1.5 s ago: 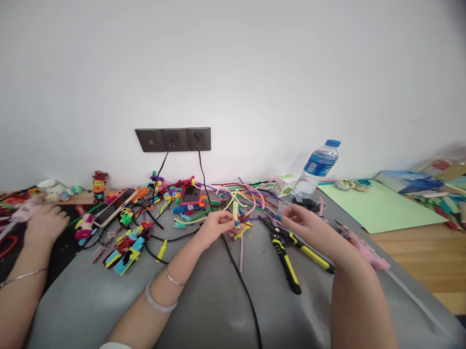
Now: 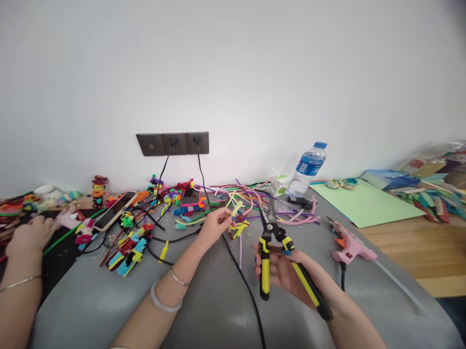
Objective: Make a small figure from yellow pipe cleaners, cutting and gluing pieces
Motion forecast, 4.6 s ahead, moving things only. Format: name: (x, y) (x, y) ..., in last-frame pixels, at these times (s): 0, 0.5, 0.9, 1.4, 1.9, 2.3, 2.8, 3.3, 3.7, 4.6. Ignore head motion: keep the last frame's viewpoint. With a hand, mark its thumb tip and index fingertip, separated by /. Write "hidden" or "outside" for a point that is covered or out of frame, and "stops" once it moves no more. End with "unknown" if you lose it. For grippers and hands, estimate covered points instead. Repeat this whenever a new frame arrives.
black and yellow wire cutters: (278, 254) (269, 259) (272, 257) (272, 260) (308, 250) (302, 254) (302, 252) (292, 252) (292, 250) (283, 244)
short yellow pipe cleaner: (236, 209) (239, 216) (246, 220) (247, 220) (236, 211) (246, 230) (246, 236) stops
short yellow pipe cleaner: hidden hidden hidden hidden hidden hidden (225, 193) (225, 193) (232, 193) (240, 212)
left hand: (236, 218)/(233, 220) (237, 220)/(237, 224) (237, 223)/(240, 226) (236, 223)/(240, 226) (228, 217)/(231, 219) (237, 232)/(238, 233) (217, 218)/(221, 212) (226, 207)/(233, 202) (233, 200)/(237, 203) (243, 214)/(241, 216)
right hand: (282, 251)/(256, 250) (270, 253)/(250, 258) (271, 250)/(253, 257) (264, 254)/(257, 262) (302, 242)/(285, 244) (292, 249)/(285, 250) (292, 247)/(285, 253) (281, 247)/(278, 248) (281, 248)/(283, 243) (242, 207)/(240, 210)

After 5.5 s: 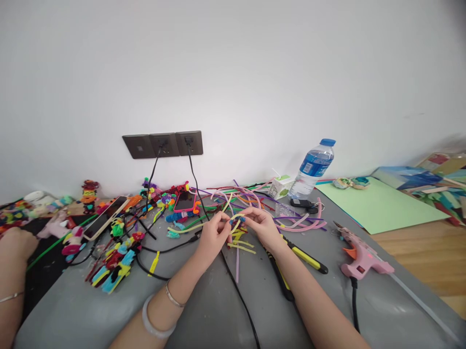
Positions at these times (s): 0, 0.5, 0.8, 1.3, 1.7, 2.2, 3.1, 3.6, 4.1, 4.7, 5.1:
short yellow pipe cleaner: (236, 223) (235, 220) (234, 217) (232, 218) (232, 217) (231, 218) (232, 218) (229, 218) (229, 220) (230, 224) (222, 211)
left hand: (231, 223)/(230, 226) (228, 222)/(231, 224) (229, 220)/(227, 214) (231, 225)/(230, 216) (224, 218)/(226, 215) (225, 220)/(224, 218) (229, 222)/(228, 218) (225, 218)/(226, 212) (227, 221)/(227, 213) (240, 232)/(237, 231) (232, 219)/(231, 220)
right hand: (240, 217)/(239, 216) (242, 213)/(243, 218) (244, 213)/(247, 219) (244, 214)/(246, 219) (241, 216)/(245, 221) (240, 216)/(240, 218) (243, 215)/(243, 215) (237, 222)/(238, 224) (238, 224)/(239, 227) (238, 231)/(239, 233) (261, 218)/(259, 221)

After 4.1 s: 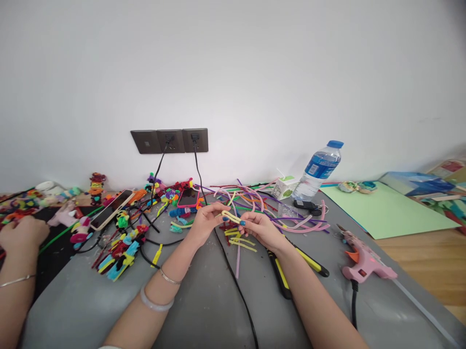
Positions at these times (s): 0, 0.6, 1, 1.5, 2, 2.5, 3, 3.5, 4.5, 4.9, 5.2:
black and yellow wire cutters: (285, 255) (285, 255) (285, 255) (282, 253) (323, 267) (277, 271) (280, 275) (306, 266) (289, 253) (293, 255) (293, 255)
short yellow pipe cleaner: (232, 217) (233, 221) (226, 208) (232, 207) (238, 214) (246, 221) (243, 222) (238, 236) stops
long yellow pipe cleaner: (188, 226) (188, 226) (188, 226) (188, 226) (188, 226) (188, 226) (188, 226) (188, 226) (188, 226) (188, 226) (213, 218)
left hand: (229, 218)/(230, 210) (243, 229)/(240, 228) (235, 216)/(234, 217) (235, 217)/(233, 216) (238, 221)/(238, 220) (243, 228)/(244, 227) (237, 226)/(242, 226) (233, 232)/(241, 229) (238, 235)/(237, 239) (213, 210)/(216, 212) (209, 217)/(209, 218)
right hand: (240, 221)/(241, 224) (240, 228)/(241, 230) (264, 216)/(261, 219) (282, 270)/(288, 242) (317, 281)/(298, 259) (279, 286)/(256, 267) (274, 283)/(264, 274) (293, 263)/(286, 253) (278, 248)/(286, 233) (252, 250)/(253, 233) (252, 251)/(251, 235)

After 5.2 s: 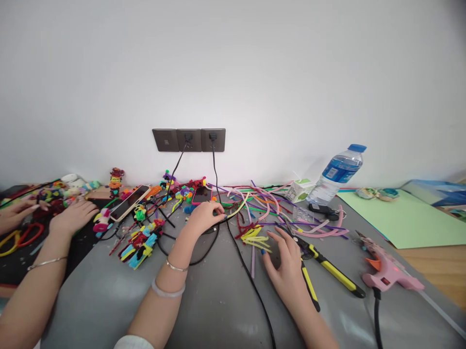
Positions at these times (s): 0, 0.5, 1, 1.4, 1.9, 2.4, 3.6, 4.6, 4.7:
long yellow pipe cleaner: (229, 215) (230, 210) (246, 201) (259, 242) (257, 222) (277, 219) (272, 193) (265, 213) (265, 213)
left hand: (223, 215)/(223, 216) (227, 213)/(231, 212) (241, 213)/(245, 202) (256, 244)/(257, 239) (248, 216)/(244, 210) (239, 203)/(242, 211) (241, 202)/(242, 211) (258, 221)/(258, 236) (259, 221)/(259, 236)
right hand: (267, 250)/(266, 234) (267, 250)/(267, 234) (270, 250)/(273, 231) (282, 249)/(291, 230) (278, 247)/(275, 247) (286, 201)/(284, 218) (275, 216)/(270, 223) (260, 221)/(262, 219) (261, 221)/(264, 219)

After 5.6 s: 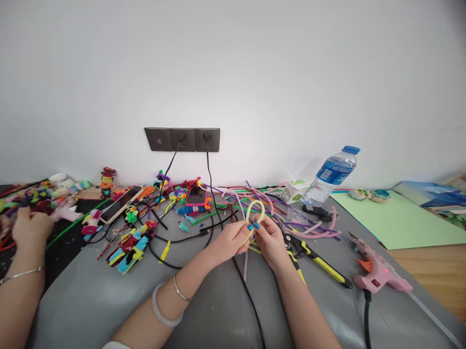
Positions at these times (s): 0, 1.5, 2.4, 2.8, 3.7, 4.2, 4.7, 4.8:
long yellow pipe cleaner: (254, 218) (257, 221) (258, 224) (256, 224) (242, 263) (247, 244) (248, 247) (250, 236)
left hand: (255, 225)/(249, 239) (252, 246)/(248, 252) (253, 251)/(247, 258) (252, 251)/(249, 258) (234, 291)/(228, 298) (244, 270)/(237, 276) (252, 255)/(251, 267) (253, 250)/(251, 258)
right hand: (254, 223)/(253, 221) (262, 221)/(256, 231) (261, 225)/(259, 219) (254, 239)/(246, 232) (260, 230)/(256, 237) (255, 230)/(248, 233) (252, 231)/(249, 237) (253, 229)/(249, 233)

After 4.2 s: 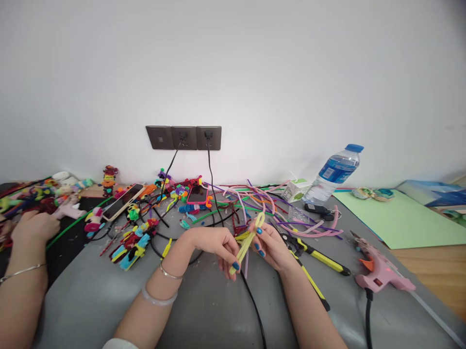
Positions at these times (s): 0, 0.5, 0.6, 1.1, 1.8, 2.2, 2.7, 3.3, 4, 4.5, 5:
black and yellow wire cutters: (303, 252) (303, 252) (303, 252) (303, 252) (316, 277) (319, 303) (289, 277) (289, 282) (305, 270) (289, 253) (290, 277)
long yellow pipe cleaner: (248, 242) (248, 245) (251, 234) (245, 209) (248, 213) (251, 214) (253, 222) (256, 225) (251, 212) (252, 216) (253, 235)
left hand: (244, 267)/(237, 273) (252, 253)/(252, 264) (254, 248)/(251, 256) (240, 219)/(237, 230) (238, 220)/(232, 229) (239, 222)/(232, 231) (242, 228)/(233, 235) (244, 229)/(234, 237) (240, 220)/(235, 231) (238, 223)/(242, 233) (244, 237)/(245, 248)
right hand: (255, 228)/(249, 231) (253, 229)/(250, 235) (254, 227)/(250, 231) (292, 260)/(305, 241) (309, 280)/(309, 267) (327, 294)/(280, 280) (293, 265)/(270, 271) (284, 268)/(273, 275) (297, 253)/(285, 253) (285, 238)/(291, 224) (260, 235)/(252, 236)

